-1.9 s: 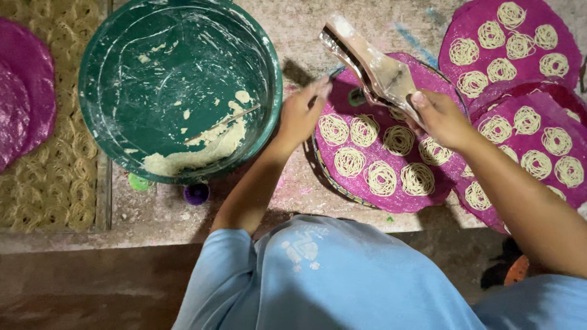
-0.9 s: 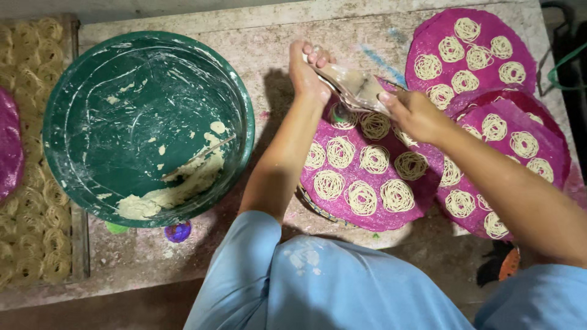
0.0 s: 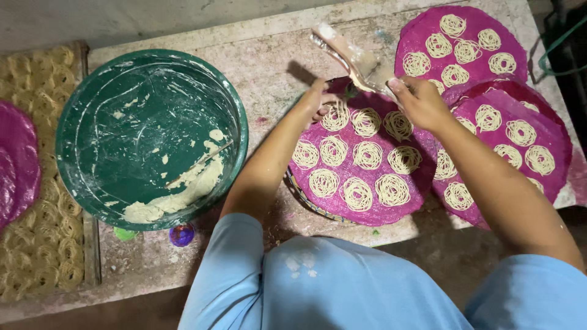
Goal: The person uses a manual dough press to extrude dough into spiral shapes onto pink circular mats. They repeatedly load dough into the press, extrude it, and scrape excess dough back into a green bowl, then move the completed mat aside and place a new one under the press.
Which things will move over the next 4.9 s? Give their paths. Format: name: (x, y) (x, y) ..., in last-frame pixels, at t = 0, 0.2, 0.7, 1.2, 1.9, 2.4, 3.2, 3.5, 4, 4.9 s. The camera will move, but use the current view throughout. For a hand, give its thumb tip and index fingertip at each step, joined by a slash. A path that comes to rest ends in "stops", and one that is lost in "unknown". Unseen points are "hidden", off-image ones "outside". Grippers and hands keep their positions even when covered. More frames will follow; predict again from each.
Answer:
wooden dough press: (362, 68) (377, 58) (293, 201) (205, 198) (191, 145) (220, 171) (193, 126) (236, 130) (224, 127) (228, 135)
dough-covered spatula: (202, 163) (202, 163) (202, 163) (202, 163) (249, 157) (246, 153) (236, 143) (223, 142) (172, 150) (201, 165)
left hand: (324, 75)/(330, 80) (329, 85)/(326, 76) (276, 187)/(285, 183) (177, 194)/(188, 197) (208, 161)/(197, 143) (234, 169)/(218, 150) (214, 136)/(185, 100) (253, 152)/(246, 119) (236, 152)/(233, 134) (236, 146)/(226, 113)
right hand: (394, 83)/(394, 90) (401, 77)/(402, 90) (348, 207)/(352, 151) (295, 226)/(295, 203) (278, 141)/(281, 135) (323, 169)/(322, 167) (288, 139)/(287, 131) (269, 147)/(270, 141) (256, 137)/(242, 120) (249, 157)/(240, 148)

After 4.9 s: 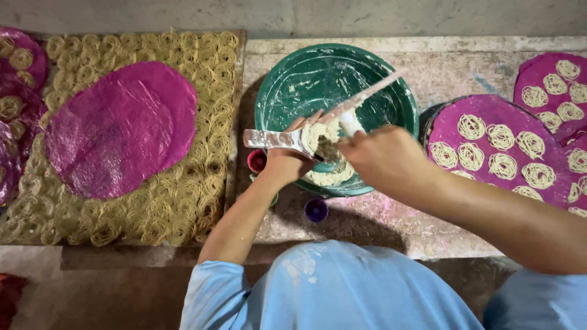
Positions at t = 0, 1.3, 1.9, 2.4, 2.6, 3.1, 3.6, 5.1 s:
wooden dough press: (316, 136) (319, 109) (321, 139) (324, 131) (305, 120) (276, 84) (414, 170) (510, 207)
dough-covered spatula: (332, 148) (350, 117) (347, 125) (344, 133) (342, 136) (322, 146) (322, 160) (322, 160)
pink mat with dough spirals: (495, 154) (495, 154) (495, 154) (495, 154) (495, 154) (495, 154) (495, 154) (416, 165)
round woven tray: (492, 159) (492, 159) (492, 159) (492, 159) (492, 159) (492, 159) (492, 159) (415, 169)
left hand: (322, 146)/(320, 116) (323, 118)/(305, 74) (328, 158)/(341, 126) (334, 148)/(344, 117) (315, 138)/(307, 108) (285, 101)/(258, 77) (373, 199)/(384, 191) (363, 160)/(358, 150)
right hand: (364, 152)/(355, 143) (366, 138)/(358, 126) (351, 159)/(345, 148) (354, 149)/(349, 142) (379, 151)/(373, 141) (342, 163)/(340, 152) (492, 151)/(427, 112) (497, 278)/(475, 219)

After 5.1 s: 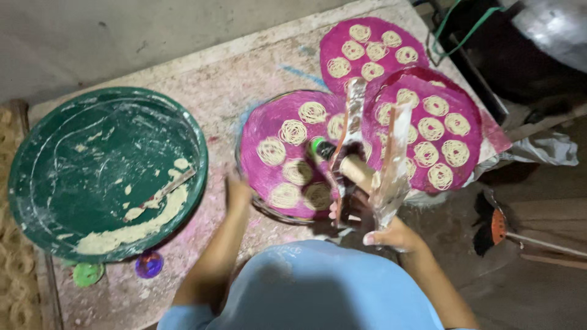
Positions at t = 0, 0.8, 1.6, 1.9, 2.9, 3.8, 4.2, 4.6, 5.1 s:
wooden dough press: (365, 170) (349, 180) (342, 183) (331, 190) (335, 171) (303, 135) (267, 149) (292, 146) (327, 136)
round woven tray: (298, 158) (307, 157) (309, 164) stops
pink circular mat: outside outside outside outside outside outside outside outside (15, 184)
left hand: (249, 168)/(244, 158) (263, 193)/(238, 170) (251, 161)/(267, 134) (248, 160)/(262, 144) (274, 152)/(296, 154) (67, 276)/(58, 279) (23, 255)/(3, 248) outside (54, 154)/(48, 113)
right hand: (366, 243)/(349, 190) (382, 231)/(344, 205) (403, 192)/(388, 200) (378, 201)/(380, 214) (372, 189)/(365, 212) (343, 185)/(295, 170) (313, 200)/(272, 177) (337, 199)/(304, 169) (373, 196)/(326, 165)

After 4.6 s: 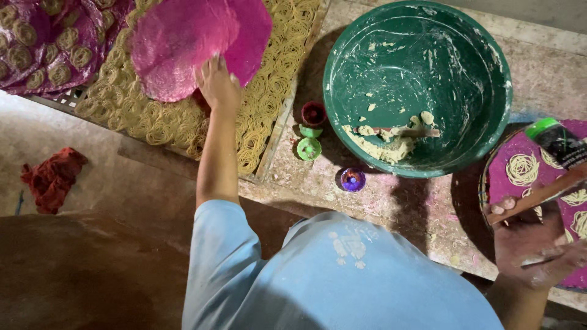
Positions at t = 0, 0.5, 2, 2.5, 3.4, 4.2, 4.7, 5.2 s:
wooden dough press: (559, 179) outside outside outside (580, 252) (561, 219) (562, 210) (561, 203)
pink circular mat: (185, 46) (344, 51) outside outside (548, 199) stops
left hand: (234, 75)/(220, 53) (389, 41)/(438, 4) outside (498, 161)/(537, 120) (541, 171)/(585, 155) (512, 128)/(531, 136) (504, 121)/(538, 138) (456, 203)/(479, 188)
right hand: (581, 266)/(536, 205) outside/(566, 220) outside outside outside/(545, 285) outside/(548, 285) outside/(568, 273) outside/(562, 260)

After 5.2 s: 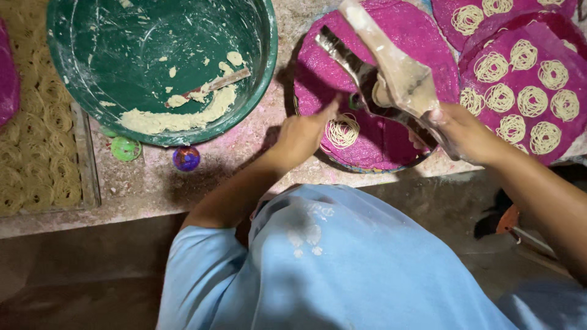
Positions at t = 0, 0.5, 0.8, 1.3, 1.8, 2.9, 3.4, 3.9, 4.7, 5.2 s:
wooden dough press: (396, 82) (371, 77) (349, 69) (353, 65) (361, 43) (429, 62) (365, 93) (355, 79) (358, 63) (380, 46)
round woven tray: (375, 92) (375, 92) (375, 92) (375, 92) (375, 92) (377, 105) stops
pink circular mat: (376, 86) (376, 86) (376, 86) (376, 86) (376, 86) (376, 101) (381, 104) stops
left hand: (322, 122)/(333, 98) (275, 12)/(310, 1) (259, 18)/(282, 19) (259, 12)/(284, 14) (297, 20)/(325, 32) (306, 129)/(300, 110) (269, 37)/(309, 34) (272, 27)/(297, 39) (285, 11)/(318, 13) (309, 93)/(299, 79)
right hand: (436, 113)/(417, 134) (415, 89)/(401, 127) (386, 85)/(385, 115) (392, 78)/(395, 110) (401, 58)/(397, 85) (470, 86)/(429, 94) (406, 101)/(393, 137) (393, 93)/(401, 119) (393, 77)/(396, 101) (411, 70)/(402, 90)

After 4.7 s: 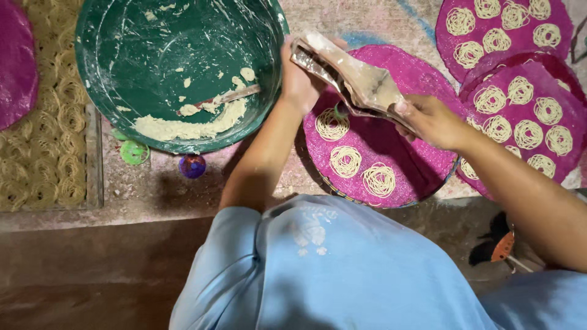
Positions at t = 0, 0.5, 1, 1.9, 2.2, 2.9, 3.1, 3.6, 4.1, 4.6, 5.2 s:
wooden dough press: (365, 87) (386, 73) (371, 63) (378, 46) (380, 43) (314, 78) (289, 160) (203, 122) (196, 74) (177, 79) (174, 79)
dough-covered spatula: (222, 99) (222, 99) (222, 99) (222, 99) (222, 99) (222, 99) (222, 99) (222, 99) hidden hidden (202, 18)
left hand: (300, 35)/(330, 39) (316, 112)/(307, 98) (294, 2)/(317, 20) outside (334, 16)/(362, 49) (335, 94)/(343, 65) (296, 158)/(312, 141) (171, 133)/(182, 117) (191, 114)/(200, 115) (177, 115)/(183, 112) (173, 112)/(179, 103)
right hand: (398, 103)/(399, 125) (415, 97)/(405, 115) (403, 76)/(407, 106) (413, 61)/(412, 74) (413, 59)/(410, 78) (384, 119)/(391, 77) (357, 174)/(351, 105) (301, 151)/(310, 137) (251, 28)/outside (252, 93)/(249, 90) (256, 46)/(235, 22)

